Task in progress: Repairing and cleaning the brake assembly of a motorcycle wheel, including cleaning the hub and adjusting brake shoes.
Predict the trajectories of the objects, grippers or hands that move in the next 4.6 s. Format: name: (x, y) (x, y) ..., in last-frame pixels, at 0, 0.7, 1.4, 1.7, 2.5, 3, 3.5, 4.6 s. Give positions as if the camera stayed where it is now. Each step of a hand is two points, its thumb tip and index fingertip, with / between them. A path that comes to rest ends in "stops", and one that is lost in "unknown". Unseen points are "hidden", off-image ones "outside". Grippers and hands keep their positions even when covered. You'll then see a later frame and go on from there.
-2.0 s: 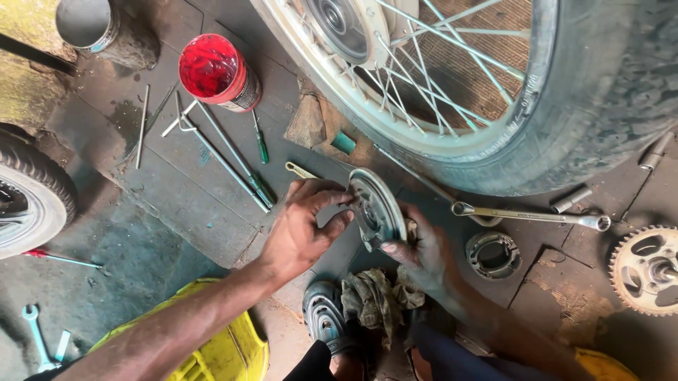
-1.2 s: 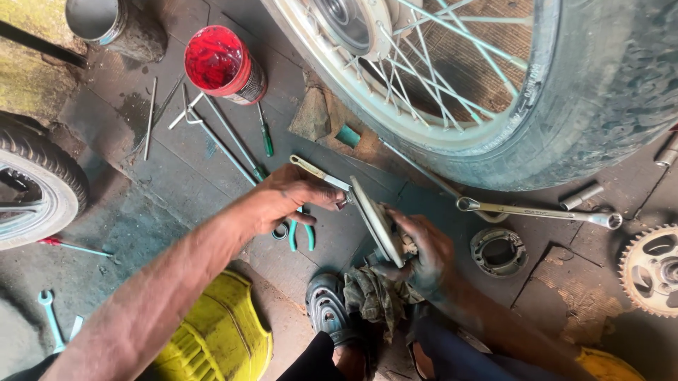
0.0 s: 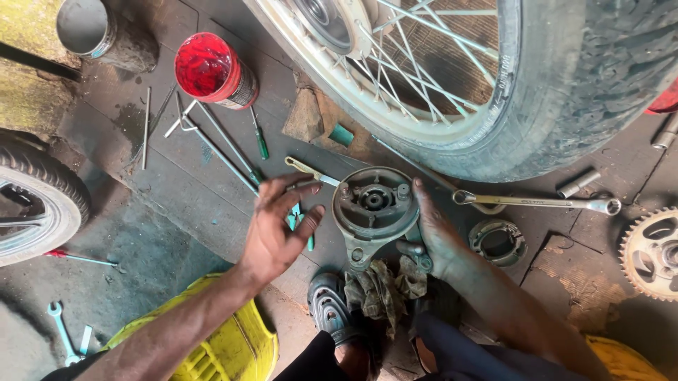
round metal brake backing plate: (375, 204) (369, 201) (365, 213) (362, 215) (364, 213) (365, 222) (368, 221) (372, 190)
left hand: (319, 215)/(319, 186) (340, 238)/(329, 179) (296, 215)/(338, 202) (293, 207)/(340, 199) (310, 217)/(333, 204) (333, 221)/(390, 214) (320, 239)/(372, 205) (337, 265)/(357, 221)
right hand: (423, 180)/(393, 197) (418, 189)/(397, 201) (411, 190)/(376, 209) (409, 191)/(373, 210) (411, 190)/(376, 205) (407, 193)/(374, 208) (406, 194)/(374, 212) (369, 243)/(391, 206)

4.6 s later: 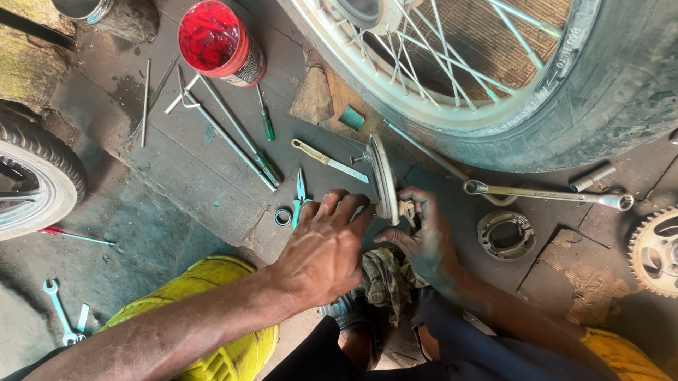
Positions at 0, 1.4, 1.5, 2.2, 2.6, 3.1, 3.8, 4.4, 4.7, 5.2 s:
round metal brake backing plate: (382, 179) (378, 183) (373, 194) (378, 195) (378, 195) (381, 192) (368, 210) (368, 208) (374, 202) (374, 202)
dirty cloth rag: (387, 277) (387, 277) (387, 277) (387, 277) (358, 278) (333, 280) (321, 292) (326, 290) (340, 290) (360, 292)
left hand: (344, 256)/(366, 210) (343, 241)/(334, 205) (336, 227)/(330, 192) (338, 238)/(339, 201) (364, 255)/(360, 255) (337, 262)/(344, 255) (326, 282)/(340, 275) (327, 273)/(341, 265) (343, 270)/(352, 267) (350, 284)/(356, 266)
right hand: (376, 234)/(400, 196) (389, 210)/(397, 183) (389, 202)/(391, 187) (388, 281)/(382, 250) (377, 257)/(371, 246) (393, 209)/(419, 179) (389, 214)/(381, 185) (386, 211)/(378, 183) (375, 214)/(374, 191) (402, 268)/(395, 239)

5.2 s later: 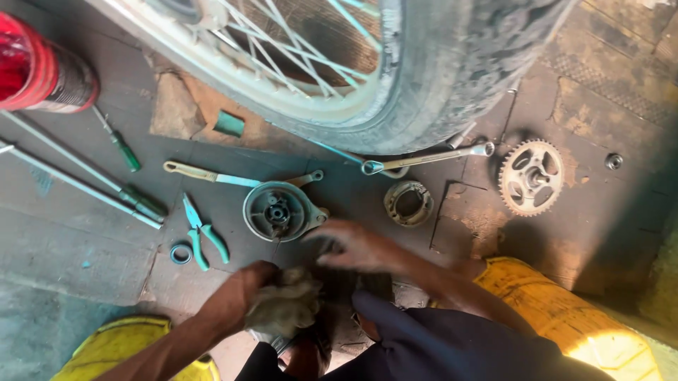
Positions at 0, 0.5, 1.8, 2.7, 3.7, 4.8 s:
dirty cloth rag: (284, 303) (284, 306) (273, 312) stops
ring-shaped brake shoe pair with springs: (409, 203) (407, 200) (371, 212) (275, 235) (286, 251) (285, 232)
left hand: (274, 297)/(276, 276) (275, 276)/(284, 260) (319, 255)/(319, 208) (260, 232)/(260, 211) (272, 266)/(275, 236) (266, 248)/(259, 222)
right hand: (321, 263)/(307, 237) (413, 197)/(427, 170) (383, 207)/(383, 195) (293, 244)/(283, 229) (303, 253)/(303, 236) (289, 237)/(293, 217)

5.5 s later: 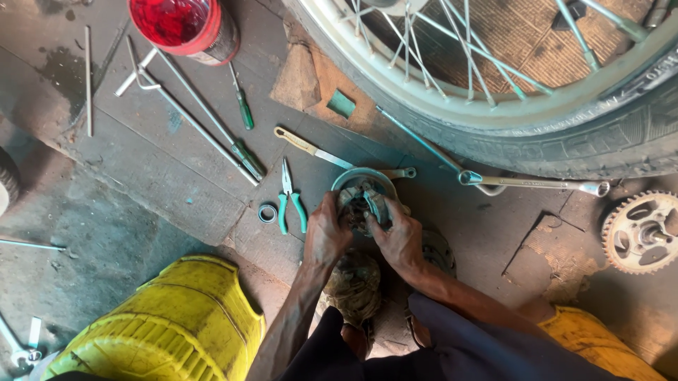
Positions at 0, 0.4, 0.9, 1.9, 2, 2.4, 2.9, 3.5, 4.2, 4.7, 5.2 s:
ring-shaped brake shoe pair with springs: (361, 210) (358, 222) (357, 233) (357, 237) (356, 237) (355, 235) (357, 234) (357, 228) (359, 214) stops
left hand: (339, 217)/(339, 199) (345, 230)/(337, 212) (344, 223)/(343, 218) (344, 227)/(346, 220) (344, 224)/(347, 218) (334, 214)/(346, 214) (334, 217)/(345, 211) (339, 211)/(346, 210) (354, 202)/(346, 192) stops
right hand: (370, 217)/(380, 198) (373, 224)/(380, 205) (372, 233)/(371, 214) (370, 234)/(366, 219) (369, 233)/(366, 219) (370, 231)/(366, 217) (372, 229)/(367, 214) (366, 227)/(367, 196) (367, 218)/(372, 188) (368, 219)/(373, 190) (369, 220)/(378, 191)

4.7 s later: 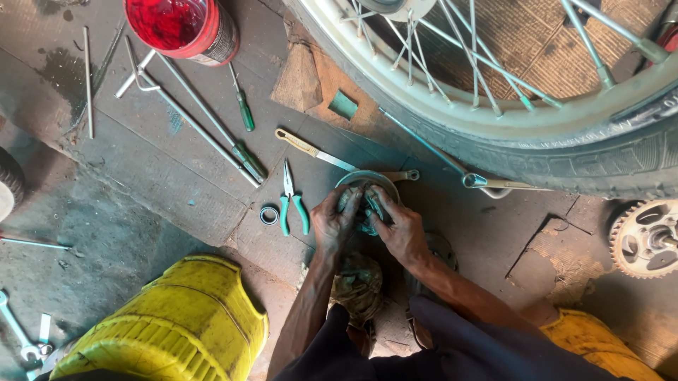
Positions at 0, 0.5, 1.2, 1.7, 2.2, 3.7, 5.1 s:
left hand: (358, 195)/(350, 187) (361, 196)/(352, 188) (360, 195)/(355, 189) (363, 199)/(353, 182) (363, 196)/(356, 177) (354, 221)/(329, 186) (350, 219)/(324, 181)
right hand: (370, 215)/(376, 185) (372, 216)/(381, 187) (377, 215)/(385, 187) (379, 215)/(387, 189) (379, 214)/(384, 190) (374, 226)/(369, 197) (387, 220)/(382, 218)

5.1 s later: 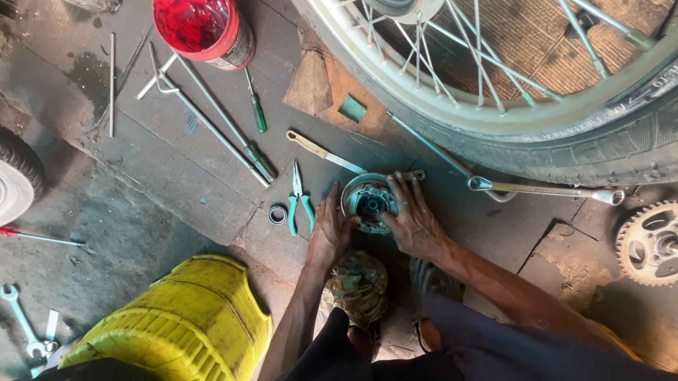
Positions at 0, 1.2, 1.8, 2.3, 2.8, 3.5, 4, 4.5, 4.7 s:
round metal brake backing plate: (372, 202) (365, 202) (373, 222) (361, 227) (369, 221) (399, 219) (388, 194) (389, 200) (389, 199)
dirty cloth rag: (357, 286) (357, 286) (357, 286) (357, 286) (357, 286) (368, 206) (324, 272) (320, 298) (308, 249)
ring-shaped brake shoe pair with springs: (372, 208) (363, 208) (367, 231) (355, 238) (360, 240) (367, 215) (372, 196) (387, 194) (387, 194)
left hand: (358, 218)/(334, 181) (328, 201)/(322, 188) (343, 211)/(351, 205) (333, 207)/(341, 200) (321, 236)/(317, 223) (379, 250)/(379, 214) (316, 253)/(315, 235) (324, 290)/(324, 251) (308, 248)/(307, 221)
right hand: (394, 221)/(389, 218) (383, 193)/(383, 171) (379, 200)/(380, 199) (379, 200)/(376, 211) (388, 216)/(383, 212) (401, 198)/(392, 195) (414, 189)/(401, 188) (428, 194)/(426, 214) (429, 196)/(429, 216)

